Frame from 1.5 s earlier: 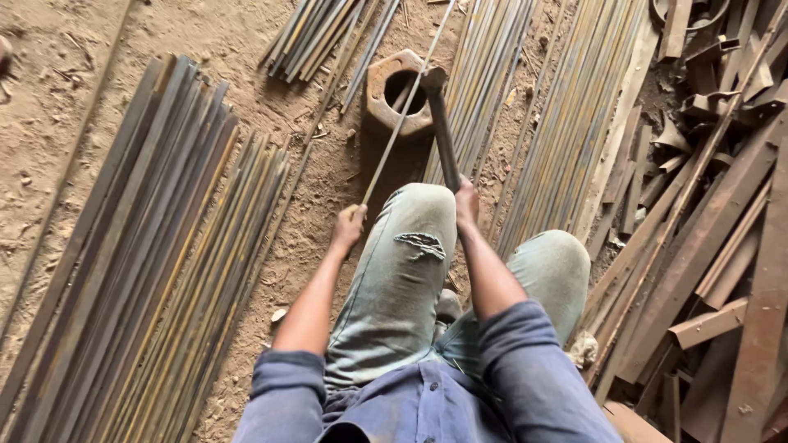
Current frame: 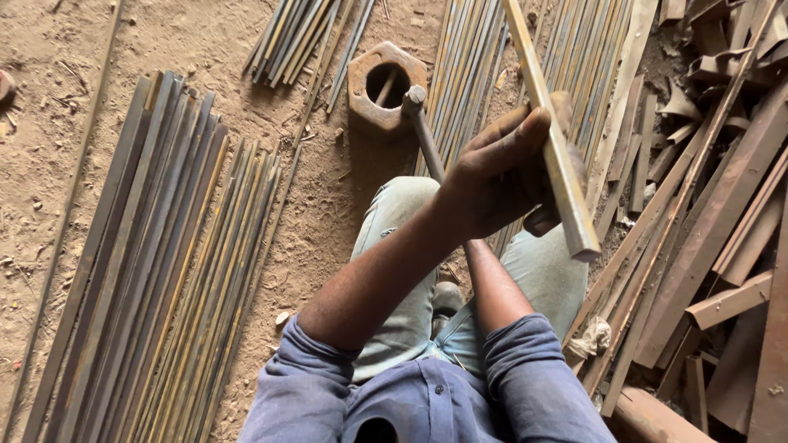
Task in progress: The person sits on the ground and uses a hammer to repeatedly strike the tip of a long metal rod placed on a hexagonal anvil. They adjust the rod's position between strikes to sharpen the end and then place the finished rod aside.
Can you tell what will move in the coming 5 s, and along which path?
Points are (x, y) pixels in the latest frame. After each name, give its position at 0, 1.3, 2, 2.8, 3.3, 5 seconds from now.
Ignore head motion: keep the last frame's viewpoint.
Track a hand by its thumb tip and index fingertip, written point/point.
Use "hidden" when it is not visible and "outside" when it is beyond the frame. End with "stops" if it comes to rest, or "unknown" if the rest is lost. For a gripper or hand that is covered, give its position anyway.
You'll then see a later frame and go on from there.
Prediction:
metal hammer: (426, 140) (443, 142) (441, 97) (431, 136) (431, 137) (437, 129)
long square metal rod: (539, 98) (393, 106) (336, 205) (334, 206) (365, 135) (457, 101)
left hand: (526, 116)/(555, 133) (348, 203)/(346, 212) (301, 273)/(301, 278) (292, 299)/(292, 298) (336, 218)/(339, 225) (442, 226)/(452, 201)
right hand: (436, 205)/(441, 201) (449, 202)/(449, 191) (445, 167)/(447, 155) (434, 189)/(450, 184) (443, 194)/(449, 189) (447, 193)/(449, 187)

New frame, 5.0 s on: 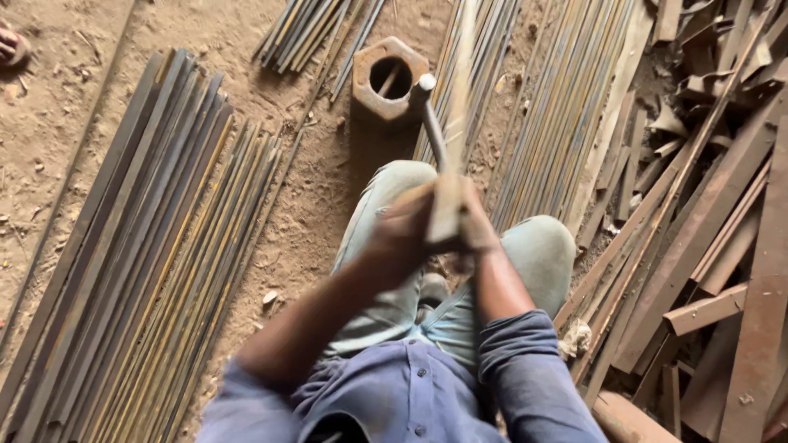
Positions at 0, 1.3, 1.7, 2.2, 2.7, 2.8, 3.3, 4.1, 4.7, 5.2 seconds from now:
metal hammer: (433, 128) (429, 132) (426, 135) (413, 139) (417, 140) (418, 137) (420, 137) (414, 137) (405, 166) (473, 187)
long square metal rod: (461, 98) (371, 122) (343, 186) (317, 244) (253, 315) (253, 315) (252, 311) hidden hidden hidden
left hand: (441, 222)/(451, 198) (331, 228)/(333, 232) (263, 352)/(254, 338) (325, 230)/(320, 229) (238, 297)/(236, 310) (234, 309)/(228, 315) (273, 294)/(236, 273) (242, 326)/(225, 320) (288, 178)/(273, 142) (475, 220)/(481, 177)
right hand: (442, 192)/(443, 186) (453, 195)/(459, 187) (457, 193)/(462, 183) (456, 186)/(467, 183) (467, 193)/(470, 181) (468, 193)/(471, 182) (470, 193)/(472, 184) (467, 188)/(469, 183) (432, 192)/(439, 176) (534, 195)/(534, 188)

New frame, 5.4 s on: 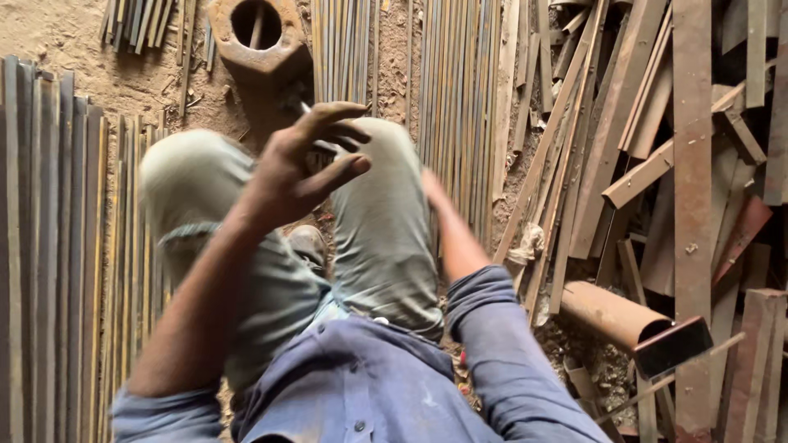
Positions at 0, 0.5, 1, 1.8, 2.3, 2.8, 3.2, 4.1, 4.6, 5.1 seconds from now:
metal hammer: (314, 123) (314, 123) (314, 123) (314, 123) (306, 137) (303, 144) (295, 96) outside outside outside
long square metal rod: hidden hidden (439, 33) outside outside (254, 55) (262, 140) (273, 66) (241, 179) (232, 217)
left hand: (366, 164)/(361, 110) (328, 107)/(320, 51) (315, 107)/(293, 62) outside/(354, 13) outside (258, 164)/(261, 196) (247, 238)/(258, 266) (259, 168)/(265, 178) (232, 204)/(240, 217) (225, 239)/(233, 257)
right hand: (405, 186)/(408, 176) (406, 194)/(405, 191) (437, 75)/(431, 77) (344, 29)/(322, 27) (341, 182)/(351, 172) (340, 182)/(345, 188) (345, 137)/(347, 148) (331, 62)/(326, 83) (345, 25)/(321, 50) (345, 44)/(344, 70)

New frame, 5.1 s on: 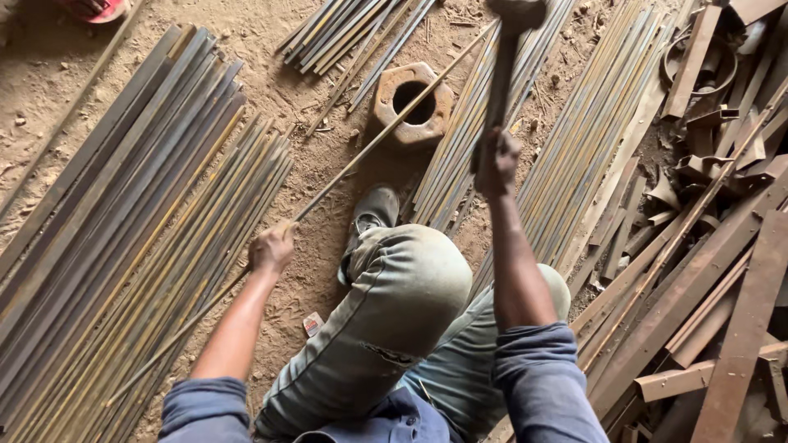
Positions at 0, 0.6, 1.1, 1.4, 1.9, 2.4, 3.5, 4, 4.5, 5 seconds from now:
metal hammer: (501, 84) (470, 87) (455, 137) (441, 161) (444, 156) (441, 139) (471, 130) (511, 88) (556, 40) (434, 159)
long square metal rod: (308, 207) (273, 238) (261, 253) (385, 105) (437, 83) (595, 61) (403, 101) (405, 104) (389, 125) (393, 125)
left hand: (292, 222)/(288, 241) (254, 259)/(252, 265) (231, 278)/(233, 268) (319, 200)/(314, 182) (390, 157)/(393, 170) (584, 77)/(593, 119) (357, 174)/(358, 190) (360, 168)/(355, 174) (330, 207)/(328, 216) (335, 214)/(329, 216)
right hand: (497, 132)/(480, 148) (473, 128)/(458, 148) (455, 165)/(449, 186) (443, 182)/(443, 203) (441, 181)/(437, 202) (441, 193)/(444, 203) (468, 169)/(453, 188) (466, 140)/(457, 137) (515, 101)/(500, 100) (442, 190)/(442, 198)

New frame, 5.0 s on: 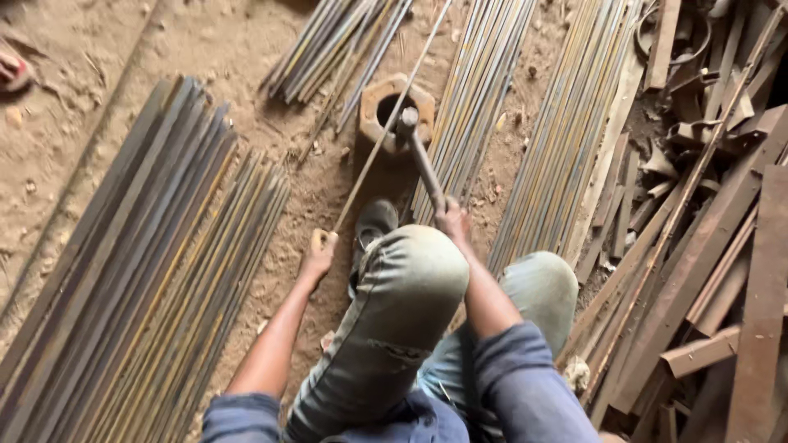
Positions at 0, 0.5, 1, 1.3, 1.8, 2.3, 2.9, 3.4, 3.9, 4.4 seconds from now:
metal hammer: (424, 165) (422, 140) (423, 152) (434, 168) (432, 167) (463, 132) (454, 115) (426, 113) (431, 159) (434, 168)
long square metal rod: (382, 138) (489, 94) (550, 66) (413, 115) (370, 169) (388, 125) (337, 214) (286, 255) (375, 117) (418, 144)
left hand: (337, 231)/(332, 233) (477, 130)/(489, 152) (534, 77)/(562, 110) (406, 143)/(409, 156) (330, 236)/(329, 254) (339, 202)/(336, 205) (303, 251)/(302, 255) (262, 285)/(264, 289) (331, 206)/(331, 195) (413, 160)/(426, 148)
right hand: (437, 194)/(439, 201) (442, 199)/(444, 206) (433, 200)/(431, 212) (444, 194)/(432, 210) (442, 196)/(432, 213) (470, 182)/(458, 191) (465, 154)/(457, 161) (447, 150)/(441, 157) (441, 190)/(444, 200) (442, 193)/(443, 204)

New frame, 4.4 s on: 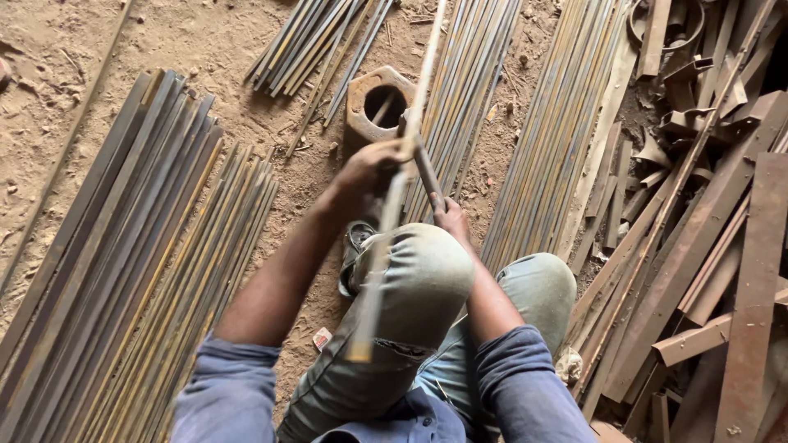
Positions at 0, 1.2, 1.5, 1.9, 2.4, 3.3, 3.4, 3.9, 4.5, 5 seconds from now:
metal hammer: (426, 170) (418, 150) (434, 163) (466, 121) (424, 133) (423, 166) (414, 134) (419, 163) (421, 162) (432, 157)
long square metal rod: (408, 148) (505, 134) (380, 159) (343, 217) (320, 246) (412, 120) (433, 104) (535, 66) (530, 64) (395, 125)
left hand: (404, 163)/(416, 151) (478, 89)/(508, 120) (377, 181)/(378, 203) (301, 299)/(303, 302) (265, 355)/(263, 349) (403, 144)/(419, 131) (424, 128)/(447, 99) (525, 117)/(563, 121) (524, 109)/(558, 125) (379, 172)/(389, 189)
right hand: (435, 195)/(437, 206) (437, 206)/(438, 210) (440, 210)/(436, 221) (465, 166)/(453, 176) (442, 168)/(442, 173) (430, 190)/(433, 209) (429, 191)/(432, 209) (429, 191)/(432, 209) (426, 188)/(428, 209) (444, 184)/(438, 207)

